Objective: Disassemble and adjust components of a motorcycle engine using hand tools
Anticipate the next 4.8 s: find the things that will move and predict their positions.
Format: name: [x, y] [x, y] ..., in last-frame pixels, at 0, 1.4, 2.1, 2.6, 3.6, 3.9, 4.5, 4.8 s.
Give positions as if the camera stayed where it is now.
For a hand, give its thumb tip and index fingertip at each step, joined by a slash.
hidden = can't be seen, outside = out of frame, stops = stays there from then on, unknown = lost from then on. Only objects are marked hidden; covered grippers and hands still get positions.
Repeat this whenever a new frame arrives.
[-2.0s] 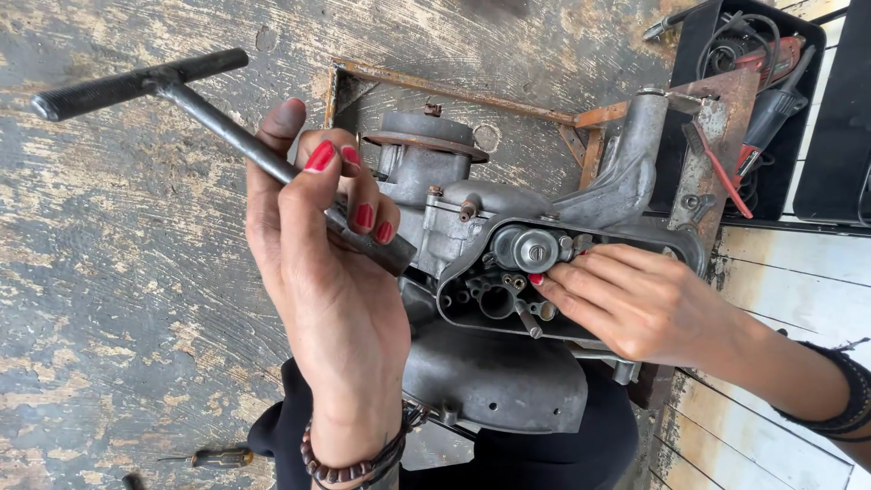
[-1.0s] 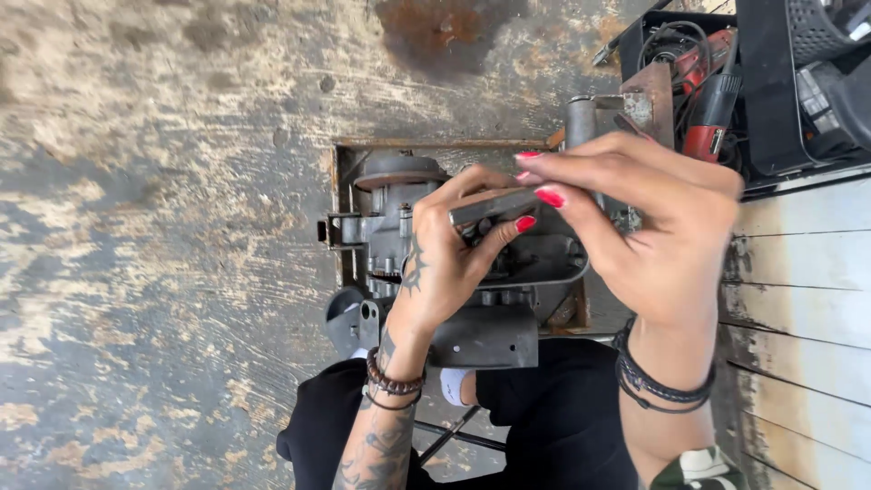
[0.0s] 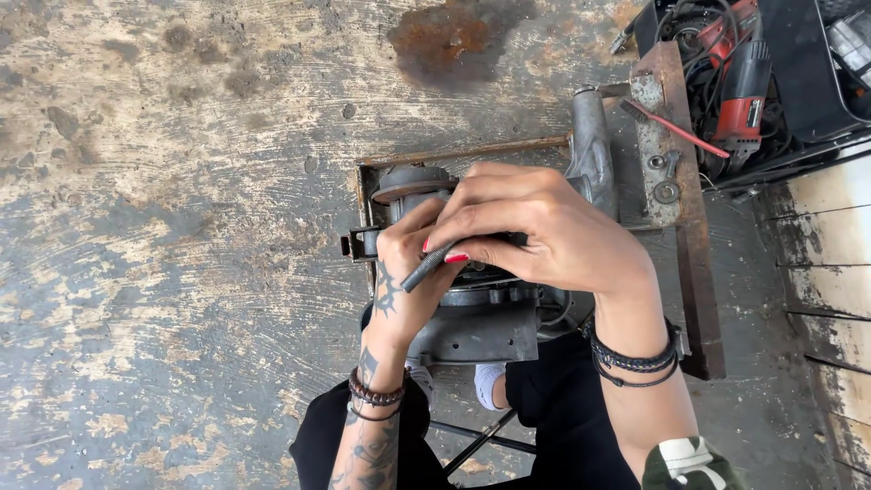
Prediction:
metal T-handle socket wrench: [442, 253] [450, 242] [444, 234] [445, 216] [458, 234] [442, 240] [449, 207] [446, 224]
left hand: [467, 243]/[448, 260] [489, 277]/[462, 204] [479, 315]/[415, 138] [473, 268]/[444, 161] [433, 203]/[406, 177] [459, 195]/[394, 138] [449, 236]/[440, 213] [441, 228]/[442, 203]
right hand: [445, 256]/[422, 248] [465, 234]/[452, 217] [435, 289]/[418, 235] [461, 217]/[458, 196] [497, 287]/[435, 154] [417, 271]/[387, 166] [457, 229]/[437, 221] [453, 231]/[439, 221]

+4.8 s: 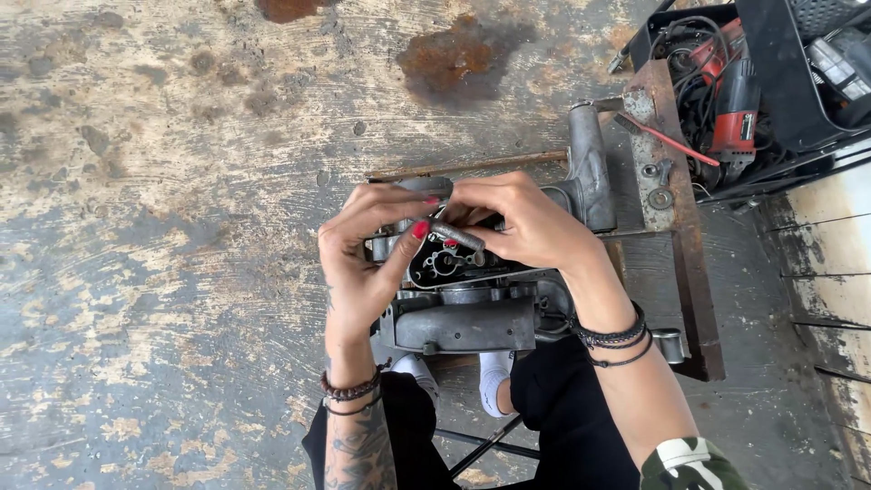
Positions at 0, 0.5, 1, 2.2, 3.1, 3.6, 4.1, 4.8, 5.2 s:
metal T-handle socket wrench: [442, 227] [434, 222] [440, 213] [476, 256] [433, 240] [448, 248] [412, 226] [440, 238] [446, 235]
left hand: [436, 228]/[437, 206] [486, 251]/[392, 145] [437, 263]/[432, 223] [473, 251]/[450, 242] [456, 250]/[451, 239] [457, 250]/[449, 242] [460, 252]/[446, 253] [464, 254]/[461, 247] [464, 252]/[449, 242]
right hand: [450, 235]/[437, 225] [449, 185]/[410, 155] [393, 213]/[436, 194] [429, 178]/[415, 170] [477, 281]/[432, 247] [502, 281]/[404, 244] [441, 222]/[439, 224] [455, 251]/[480, 238] [459, 233]/[433, 238]

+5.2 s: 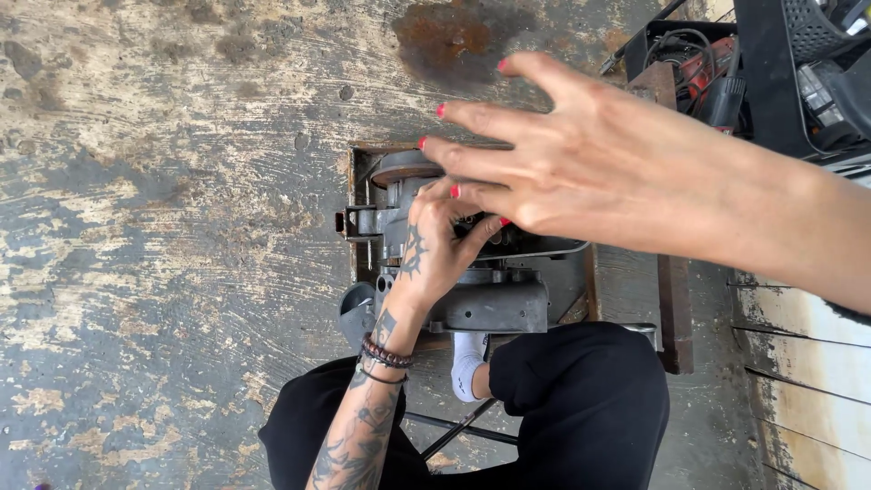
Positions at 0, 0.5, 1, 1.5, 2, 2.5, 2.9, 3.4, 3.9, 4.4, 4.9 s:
metal T-handle socket wrench: [482, 195] [492, 191] [460, 179] [481, 186] [519, 221] [497, 189] [475, 198] [472, 186] [470, 173] [463, 245] hidden
left hand: [495, 216]/[480, 204] [501, 210]/[490, 206] [500, 209]/[479, 215] [496, 213]/[499, 204] [504, 212]/[498, 209] [505, 204]/[498, 197] [498, 212]/[493, 212] [505, 208]/[500, 207] [496, 207]/[475, 222] [466, 225]/[461, 247] [487, 220]/[457, 230]
right hand: [520, 186]/[488, 190] [525, 152]/[469, 142] [542, 182]/[429, 186] [472, 209]/[555, 209] [532, 171]/[511, 182] [527, 155]/[478, 145] [488, 206]/[529, 175] [554, 171]/[527, 192] [464, 192]/[514, 186] [475, 195]/[503, 198] [523, 185]/[450, 174]

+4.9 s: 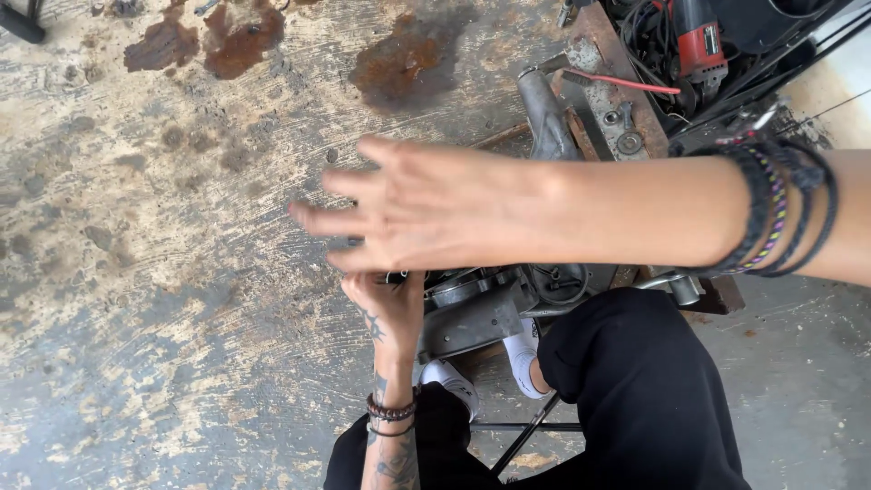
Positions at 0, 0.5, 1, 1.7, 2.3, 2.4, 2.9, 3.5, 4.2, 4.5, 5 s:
metal T-handle socket wrench: hidden hidden hidden [390, 229] [385, 239] [384, 240] [380, 248] [370, 262] [374, 242] [405, 273] [383, 278]
left hand: [424, 249]/[406, 265] [409, 266]/[369, 259] [433, 246]/[416, 257] [425, 252]/[412, 268] [407, 266]/[405, 265] [409, 266]/[407, 257] [422, 252]/[414, 277] [426, 250]/[406, 263] [463, 287]/[309, 240] [447, 295]/[331, 233] [305, 286]/[332, 251]
right hand: [419, 218]/[344, 239] [444, 253]/[373, 260] [376, 268]/[415, 230] [437, 285]/[387, 268] [365, 312]/[394, 255] [397, 322]/[377, 244] [392, 239]/[407, 238] [316, 304]/[368, 302] [334, 208]/[349, 248] [343, 236]/[366, 253] [394, 263]/[414, 239]

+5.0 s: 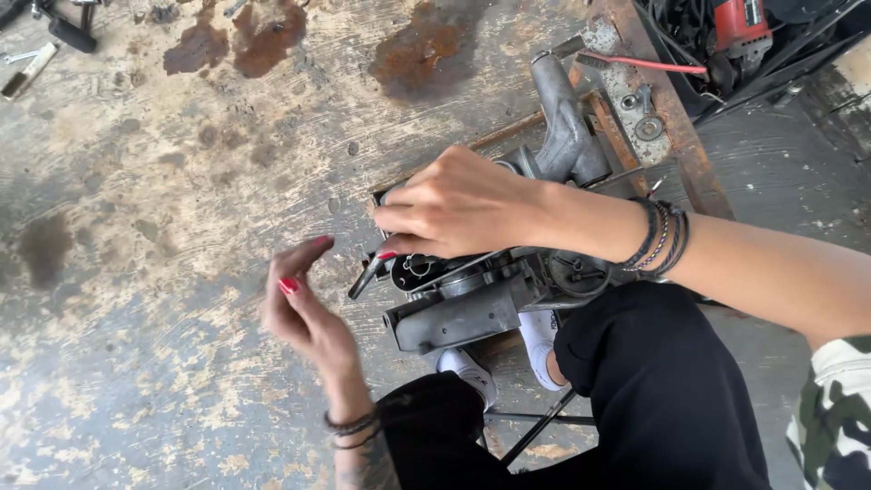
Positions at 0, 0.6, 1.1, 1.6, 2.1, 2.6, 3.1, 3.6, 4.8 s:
metal T-handle socket wrench: [373, 268] [372, 250] [372, 236] hidden hidden hidden [381, 231] [399, 272] [380, 249]
left hand: [297, 275]/[327, 242] [297, 151]/[356, 78] [289, 198]/[320, 148] [413, 246]/[403, 259] [420, 241]/[410, 257] [417, 243]/[410, 261] [425, 237]/[419, 242] [424, 256]/[416, 267] [376, 286]/[347, 216]
right hand: [383, 254]/[405, 230] [395, 261]/[421, 230] [377, 284]/[356, 256] [364, 262]/[372, 253] [381, 267]/[342, 231] [379, 269]/[362, 264] [382, 227]/[405, 224] [383, 240]/[416, 237] [384, 273]/[421, 231]

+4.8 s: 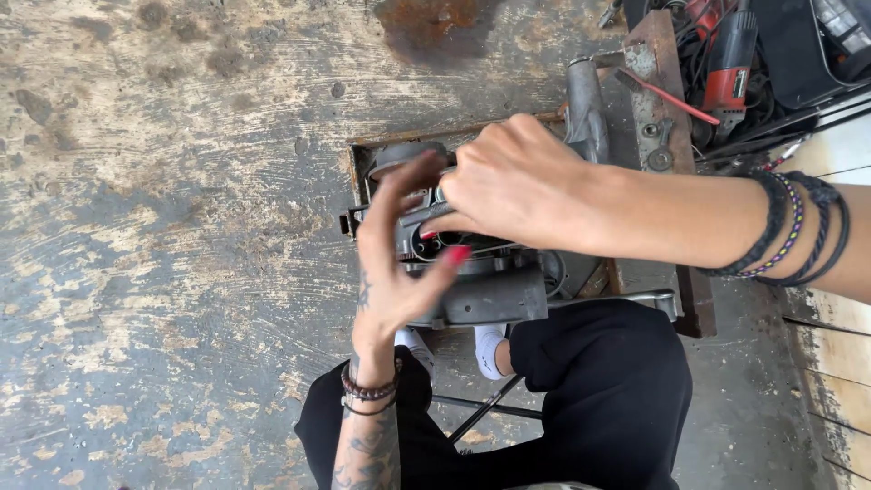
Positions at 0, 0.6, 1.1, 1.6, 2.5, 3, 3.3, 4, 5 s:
metal T-handle socket wrench: [433, 212] [485, 199] [482, 195] [501, 202] [467, 177] [456, 220] [435, 197] [439, 189] [520, 222]
left hand: [456, 253]/[428, 166] [447, 171]/[418, 106] [469, 154]/[505, 87] [505, 112]/[470, 13] [556, 184]/[494, 111] [486, 204]/[456, 132] [441, 197]/[419, 176] [447, 194]/[412, 158] [574, 221]/[554, 208]
right hand: [437, 239]/[480, 204] [468, 147]/[412, 177] [483, 226]/[451, 160] [485, 210]/[427, 147] [402, 182]/[437, 192] [412, 194]/[452, 189] [439, 184]/[467, 183] [442, 204]/[477, 200] [394, 213]/[422, 226]

